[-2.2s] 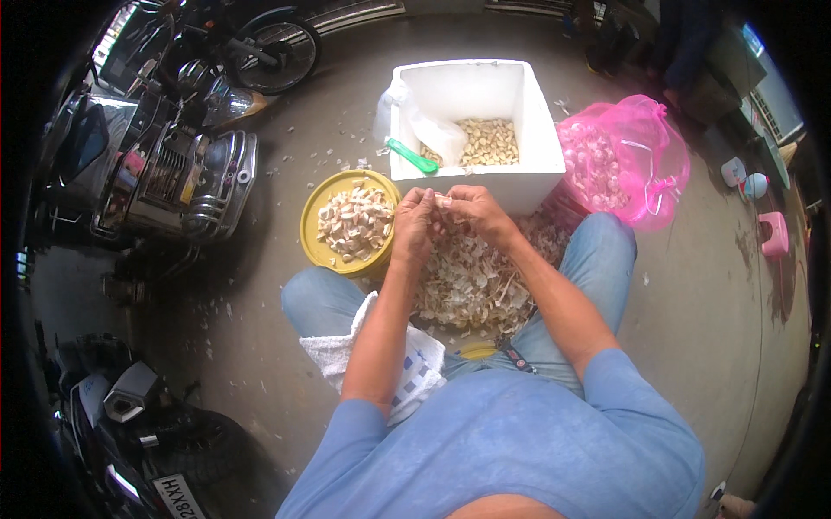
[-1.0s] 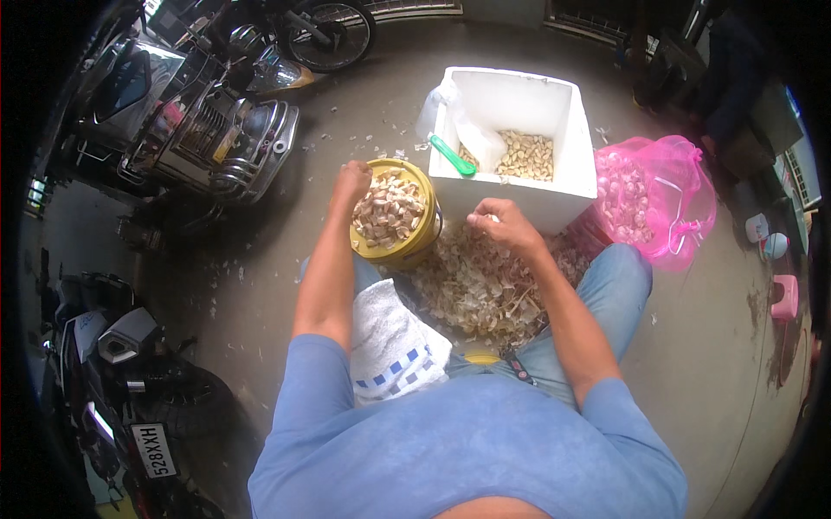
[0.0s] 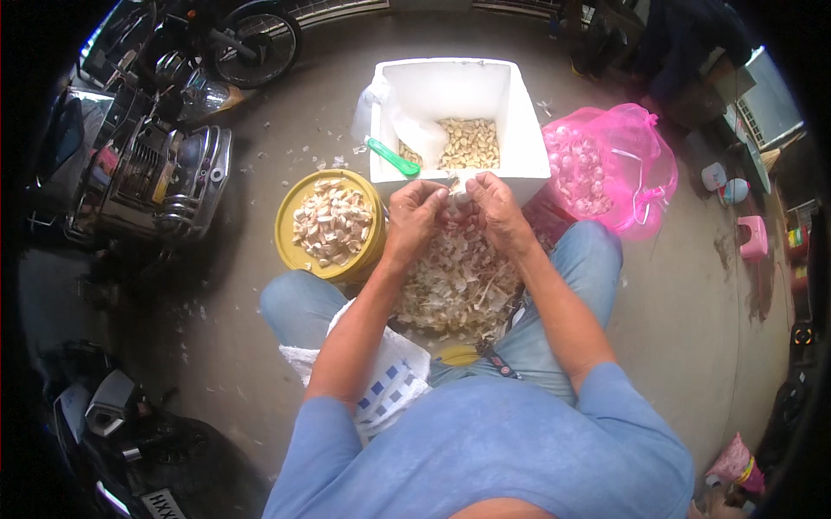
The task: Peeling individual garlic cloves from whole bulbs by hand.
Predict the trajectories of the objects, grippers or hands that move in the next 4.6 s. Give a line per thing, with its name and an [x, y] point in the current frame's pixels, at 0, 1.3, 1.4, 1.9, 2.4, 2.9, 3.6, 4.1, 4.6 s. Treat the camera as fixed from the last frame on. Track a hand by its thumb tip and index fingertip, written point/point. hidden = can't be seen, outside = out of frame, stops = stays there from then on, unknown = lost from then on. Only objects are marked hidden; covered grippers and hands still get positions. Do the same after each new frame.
partial garlic bulb: [458, 188] [452, 205] [460, 199] [451, 207] [455, 205] [452, 200] [463, 200] [458, 197] [459, 194]
left hand: [449, 189]/[450, 190] [428, 184]/[433, 193] [427, 181]/[434, 187] [443, 190]/[448, 197] [449, 195]/[453, 199] [435, 183]/[441, 190] [459, 189]/[460, 193] stops
right hand: [470, 178]/[463, 185] [441, 210]/[451, 199] [449, 209]/[461, 203] [442, 217]/[459, 209] [448, 214]/[460, 208] [451, 200]/[446, 198] [458, 199]/[455, 183] [456, 198]/[453, 202] [457, 190]/[454, 192]

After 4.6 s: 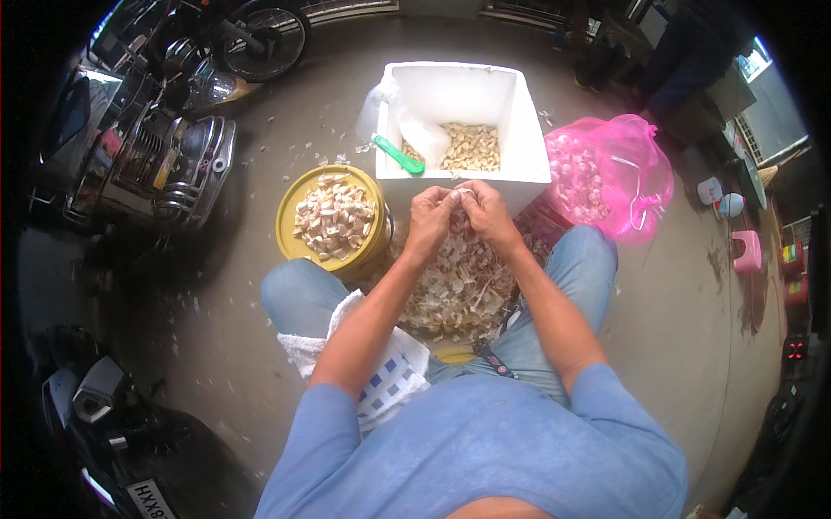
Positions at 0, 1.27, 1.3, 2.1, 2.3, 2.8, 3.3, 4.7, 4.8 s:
partial garlic bulb: [461, 193] [457, 196] [456, 197] [454, 203] [456, 199] [453, 197] [441, 200] [449, 199] [455, 199]
left hand: [458, 190]/[461, 197] [363, 166]/[364, 169] [384, 168]/[386, 171] [450, 193]/[453, 196] [453, 190]/[456, 195] [453, 190]/[460, 196] [428, 186]/[439, 194] [440, 184]/[448, 201] [448, 186]/[450, 203]
right hand: [459, 190]/[457, 192] [455, 203]/[452, 190] [453, 206]/[449, 190] [458, 188]/[451, 207] [468, 182]/[459, 201] [460, 186]/[454, 199] [440, 202]/[451, 201] [447, 204]/[452, 208] [451, 203]/[455, 206]

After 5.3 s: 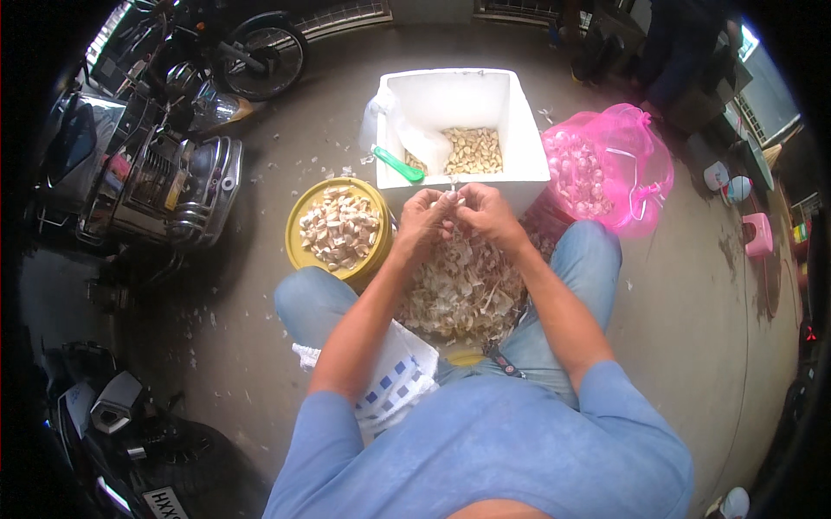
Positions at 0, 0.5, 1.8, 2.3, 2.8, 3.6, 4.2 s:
partial garlic bulb: [456, 200] [458, 197] [450, 200] [444, 202] [427, 197] hidden hidden
left hand: [447, 190]/[449, 200] [447, 194]/[453, 209] [449, 202]/[453, 206] [443, 197]/[450, 208] [419, 186]/[429, 199] [361, 178]/[357, 181] [333, 196]/[323, 192]
right hand: [454, 206]/[455, 203] [460, 198]/[459, 196] [453, 195]/[455, 205] [447, 201]/[455, 207] [449, 216]/[459, 216] [454, 229]/[454, 224] [455, 229]/[458, 213]

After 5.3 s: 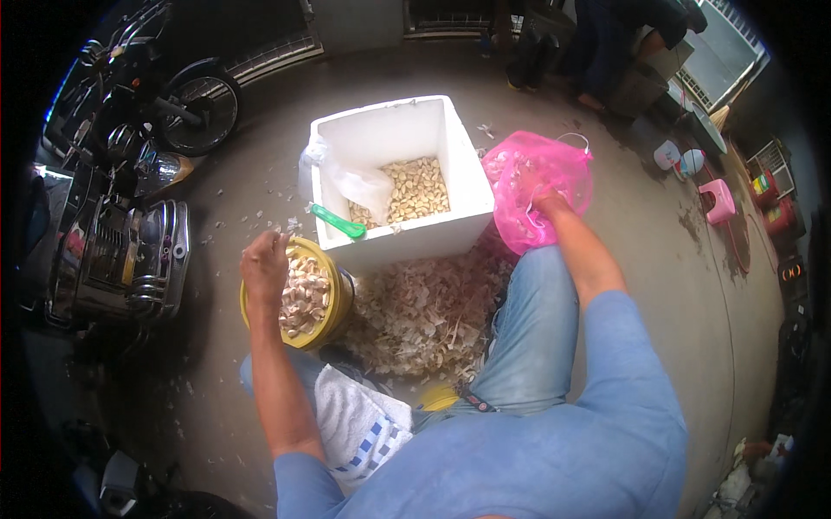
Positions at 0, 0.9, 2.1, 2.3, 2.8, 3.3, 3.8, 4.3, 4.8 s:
whole white garlic bulb: hidden [561, 171] [429, 270] [422, 268] [417, 271] [386, 259] [412, 276] [412, 278] [401, 266]
left hand: [283, 237]/[276, 243] [416, 256]/[412, 241] [418, 259]/[427, 261] [408, 253]/[417, 260] [401, 249]/[420, 259] [359, 236]/[394, 257] [381, 240]/[417, 268] [386, 248]/[416, 278] [372, 244]/[413, 259]
right hand: [516, 192]/[521, 175] [550, 186]/[558, 156] [419, 263]/[432, 265] [411, 272]/[421, 271] [418, 273]/[421, 279] [427, 283]/[428, 269] [426, 264]/[428, 265] [422, 283]/[429, 279] [428, 275]/[436, 271]

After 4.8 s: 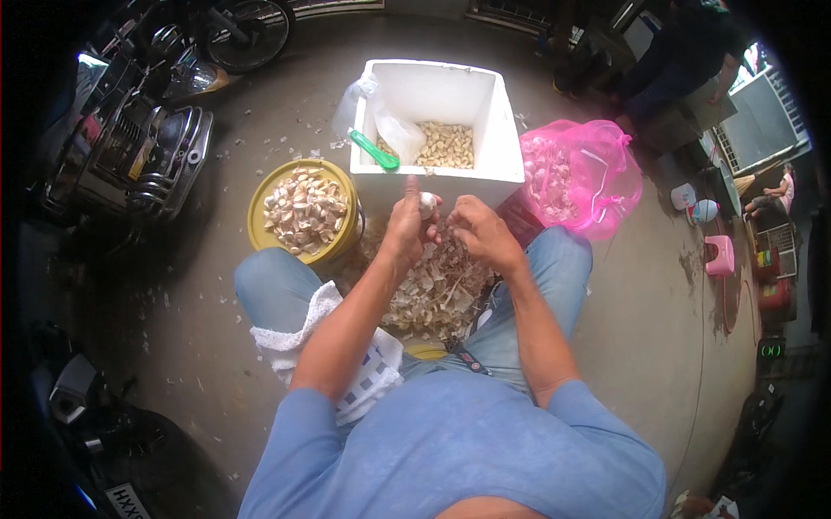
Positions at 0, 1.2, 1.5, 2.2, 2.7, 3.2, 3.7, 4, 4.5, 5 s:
whole white garlic bulb: [426, 204] [433, 207] [428, 218] [442, 213] [401, 191] [433, 214] [446, 207] [446, 203] [434, 202] [432, 212]
left hand: [404, 175]/[437, 201] [420, 176]/[436, 205] [411, 188]/[434, 211] [447, 187]/[438, 198] [393, 166]/[403, 179] [418, 175]/[432, 199] [442, 198]/[442, 198] [432, 184]/[437, 198] [430, 193]/[433, 207] [425, 193]/[434, 205]
right hand: [451, 217]/[458, 217] [435, 211]/[438, 221] [432, 225]/[439, 230] [446, 215]/[451, 222] [407, 260]/[414, 258] [434, 219]/[434, 201] [445, 212]/[442, 193] [444, 212]/[447, 190] [441, 195]/[436, 202] [444, 204]/[434, 205]

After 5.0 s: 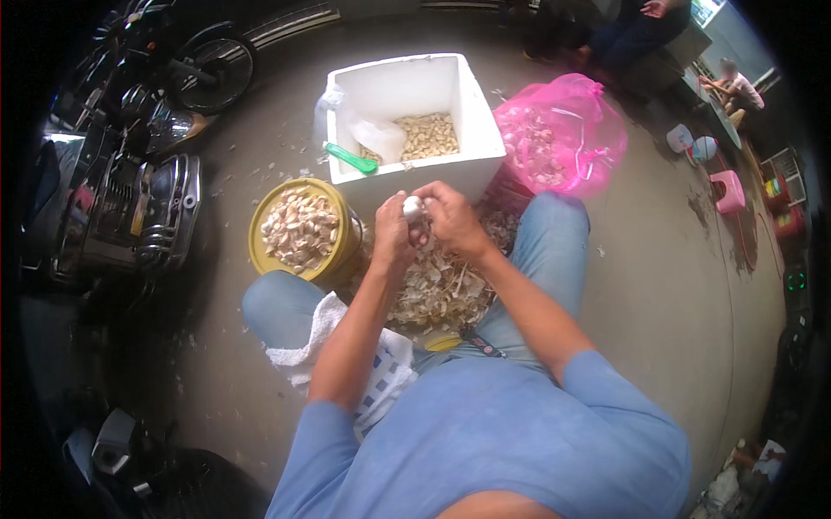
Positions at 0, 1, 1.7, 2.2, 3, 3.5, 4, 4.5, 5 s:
whole white garlic bulb: [413, 208] [393, 229] [405, 218] [401, 209] [414, 206] [406, 213] [408, 210] [412, 209] [408, 215]
left hand: [403, 191]/[415, 201] [402, 212]/[408, 215] [397, 198]/[410, 207] [393, 193]/[415, 203] [404, 195]/[416, 204] [401, 196]/[411, 203] [405, 197]/[413, 208] [406, 204]/[412, 212] [399, 208]/[411, 212]
right hand: [422, 197]/[413, 201] [403, 228]/[404, 225] [411, 199]/[415, 209] [405, 198]/[409, 210] [418, 194]/[416, 205] [408, 199]/[414, 205] [412, 199]/[416, 205] [424, 201]/[418, 210] [411, 208]/[418, 215]

